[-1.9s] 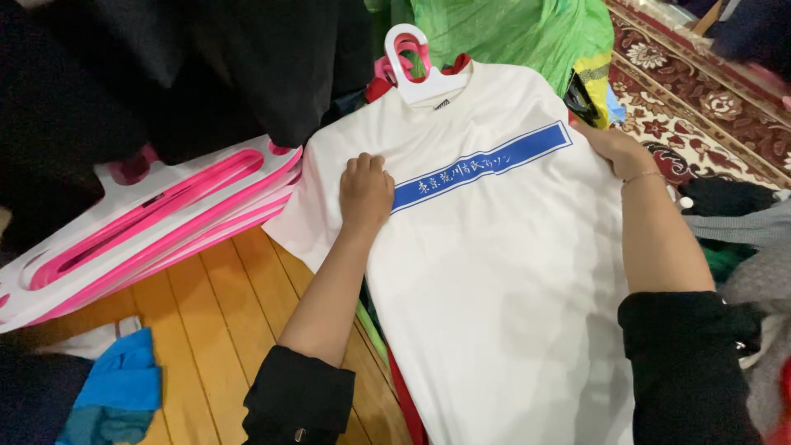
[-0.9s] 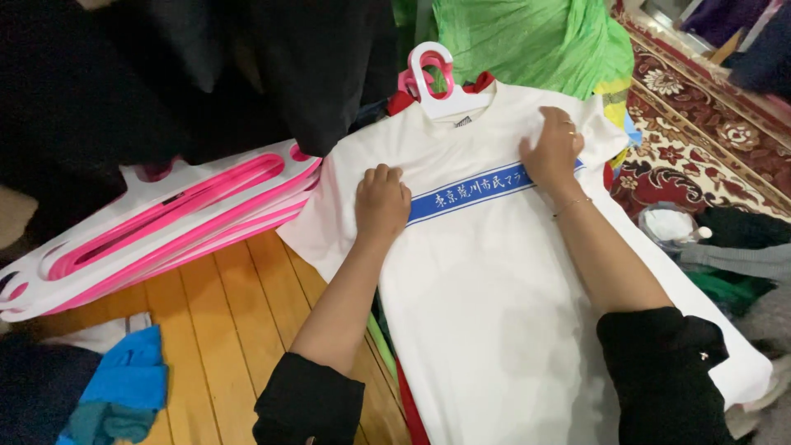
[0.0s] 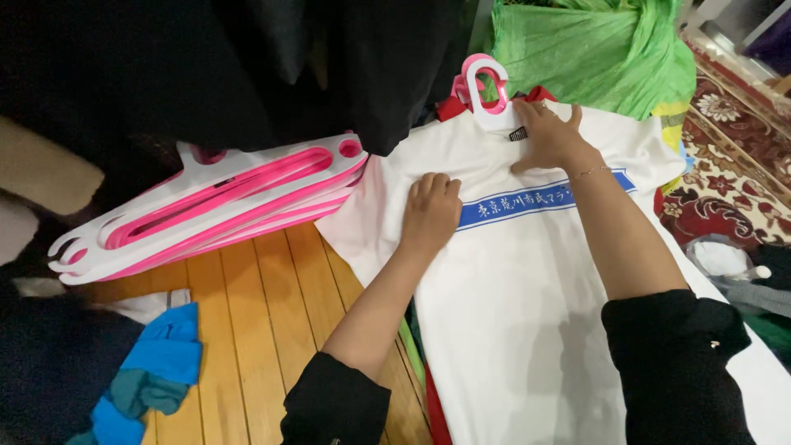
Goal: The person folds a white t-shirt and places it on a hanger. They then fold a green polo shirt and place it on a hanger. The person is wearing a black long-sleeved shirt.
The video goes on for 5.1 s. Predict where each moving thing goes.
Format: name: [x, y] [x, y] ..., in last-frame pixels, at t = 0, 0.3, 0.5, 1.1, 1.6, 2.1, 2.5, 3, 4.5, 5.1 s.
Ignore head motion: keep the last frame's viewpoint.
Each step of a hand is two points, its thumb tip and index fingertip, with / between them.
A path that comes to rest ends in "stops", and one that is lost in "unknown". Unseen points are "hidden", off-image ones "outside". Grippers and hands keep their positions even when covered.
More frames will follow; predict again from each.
white t-shirt with blue stripe: [531, 266] [532, 259] [534, 259] [545, 275] [545, 275] [561, 280] [566, 283] [573, 278] [379, 318] [379, 318]
white plastic hanger: [501, 119] [505, 102] [497, 103] [504, 114] [504, 114] [504, 114] [504, 114] [504, 114] hidden hidden
left hand: [450, 193]/[455, 186] [450, 193]/[455, 185] [448, 191]/[453, 185] [435, 226]/[446, 208] [349, 240]/[327, 229] [331, 219]/[328, 197] [468, 200]/[444, 144] [476, 257]/[472, 228] outside outside
right hand: [509, 176]/[514, 103] [515, 162]/[528, 80] [512, 155]/[517, 84] [511, 169]/[506, 138] [424, 225]/[420, 196] [426, 226]/[422, 199] [442, 227]/[436, 199] [455, 210]/[450, 186] [46, 410]/[49, 395] outside

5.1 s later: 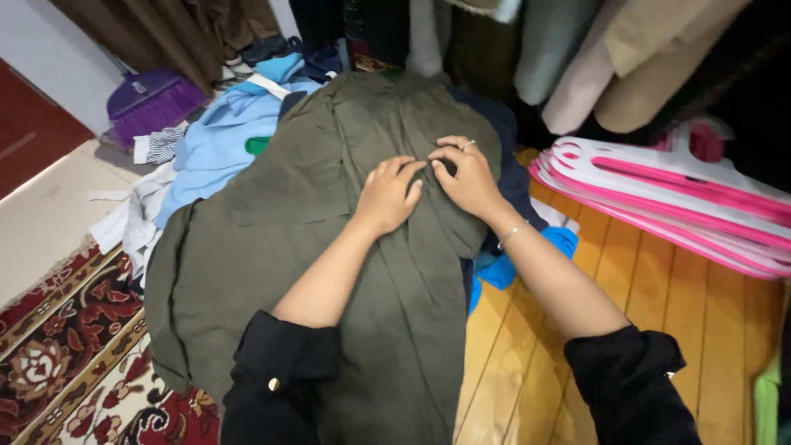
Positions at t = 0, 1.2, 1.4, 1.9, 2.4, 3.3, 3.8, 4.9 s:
olive green polo shirt: [328, 241] [315, 231] [317, 232] [321, 235] [346, 241] [350, 268] [367, 294] [512, 316]
left hand: [419, 184]/[424, 166] [405, 152]/[394, 118] [399, 153]/[405, 127] [431, 177]/[446, 153] [382, 148]/[384, 124] [382, 165]/[381, 134] [414, 197]/[401, 187] [543, 212]/[527, 206]
right hand: [437, 163]/[431, 156] [418, 145]/[414, 145] [412, 157]/[408, 155] [440, 175]/[442, 148] [433, 202]/[447, 184] [486, 315]/[481, 280] [509, 347]/[514, 322] [677, 358]/[687, 338]

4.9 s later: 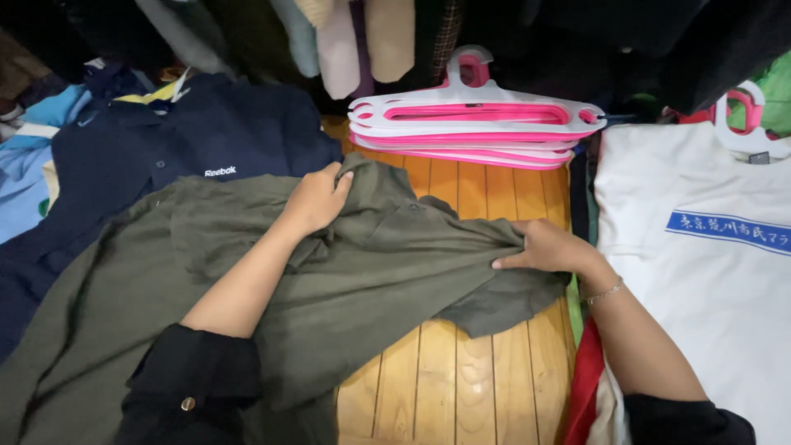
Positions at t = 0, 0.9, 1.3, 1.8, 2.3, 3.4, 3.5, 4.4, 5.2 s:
olive green polo shirt: [340, 284] [406, 267] [420, 269] [419, 267] [413, 247] [416, 256] [420, 260] [424, 258] [404, 266]
left hand: [349, 175]/[341, 174] [356, 157]/[342, 158] [369, 188]/[360, 181] [322, 186]/[310, 182] [249, 120]/[245, 113] [313, 168]/[295, 141] [313, 171]/[312, 152] [329, 172]/[337, 175] [275, 123]/[245, 96]
right hand: [491, 261]/[500, 241] [605, 205]/[607, 177] [566, 221]/[571, 191] [605, 228]/[608, 228] [696, 162]/[708, 142] [510, 214]/[521, 200] [509, 213]/[521, 200] [504, 206]/[517, 199] [506, 211]/[513, 202]

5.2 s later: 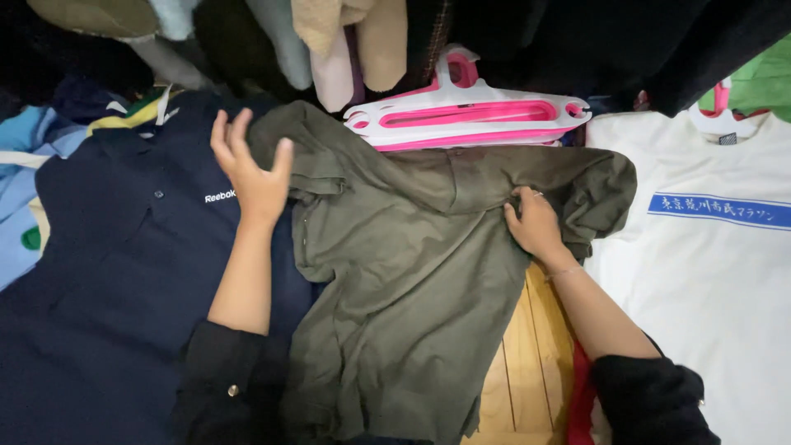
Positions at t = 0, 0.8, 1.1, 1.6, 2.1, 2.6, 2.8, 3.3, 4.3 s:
olive green polo shirt: [414, 266] [416, 258] [417, 258] [420, 259] [459, 250] [464, 261] stops
left hand: [284, 142]/[253, 120] [316, 202]/[304, 191] [323, 183]/[318, 175] [318, 174]/[328, 159] [322, 173]/[323, 164] [330, 201]/[340, 178] [334, 229]/[340, 231] [350, 264]/[356, 268] [342, 287]/[342, 256]
right hand: [509, 206]/[514, 196] [521, 220]/[540, 231] [529, 216]/[537, 222] [553, 193]/[556, 198] [670, 178]/[684, 162] [621, 190]/[619, 180] stops

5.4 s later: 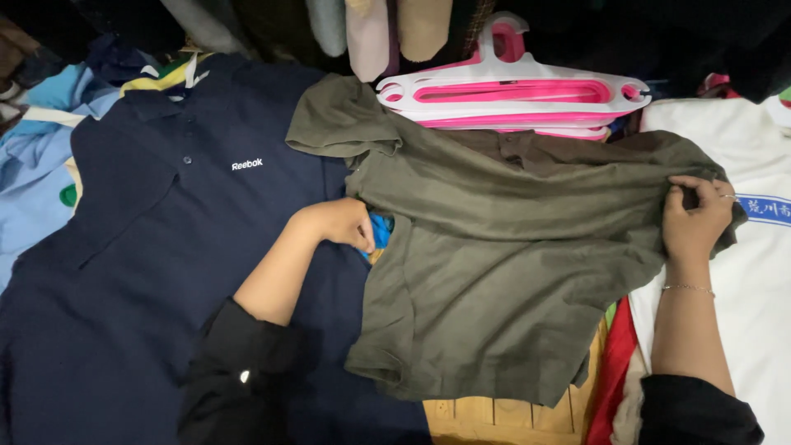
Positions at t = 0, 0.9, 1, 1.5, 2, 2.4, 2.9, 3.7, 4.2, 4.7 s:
olive green polo shirt: [494, 247] [496, 250] [496, 249] [497, 249] [492, 250] [494, 250] [497, 248] [477, 231] [479, 242] [499, 182]
left hand: [369, 249]/[375, 249] [359, 287]/[364, 253] [364, 293]/[370, 257] [358, 261]/[361, 260] [393, 224]/[393, 219] [437, 79]/[448, 54] [378, 161]/[340, 178] [295, 115]/[281, 116] [312, 162]/[314, 128] [275, 109]/[279, 109]
right hand: [680, 187]/[676, 175] [678, 188]/[674, 177] [679, 188]/[674, 177] [678, 187]/[672, 176] [676, 187]/[673, 175] [675, 188]/[672, 178] [678, 187]/[675, 178] [695, 200]/[701, 165] [658, 216]/[658, 180] outside

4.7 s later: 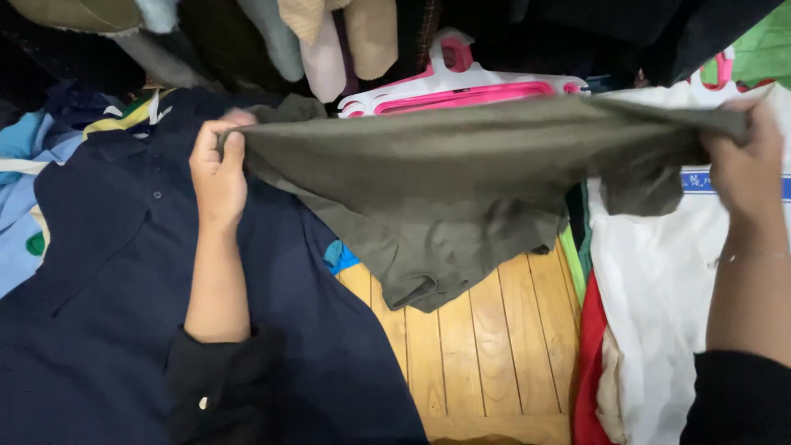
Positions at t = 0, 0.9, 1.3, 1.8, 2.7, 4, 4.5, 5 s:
olive green polo shirt: [457, 179] [472, 276] stops
left hand: [240, 132]/[244, 132] [435, 229]/[427, 235] [452, 197]/[465, 188] [453, 221]/[462, 198] [456, 218]/[455, 213] [456, 200]/[453, 209] [461, 236]/[460, 225] [457, 227]/[459, 222]
right hand: [711, 132]/[723, 115] [549, 267]/[544, 240] [470, 218]/[464, 206] [467, 228]/[466, 219] [466, 215]/[470, 215] [469, 256]/[466, 248] [479, 258]/[479, 257] [471, 255]/[470, 249]

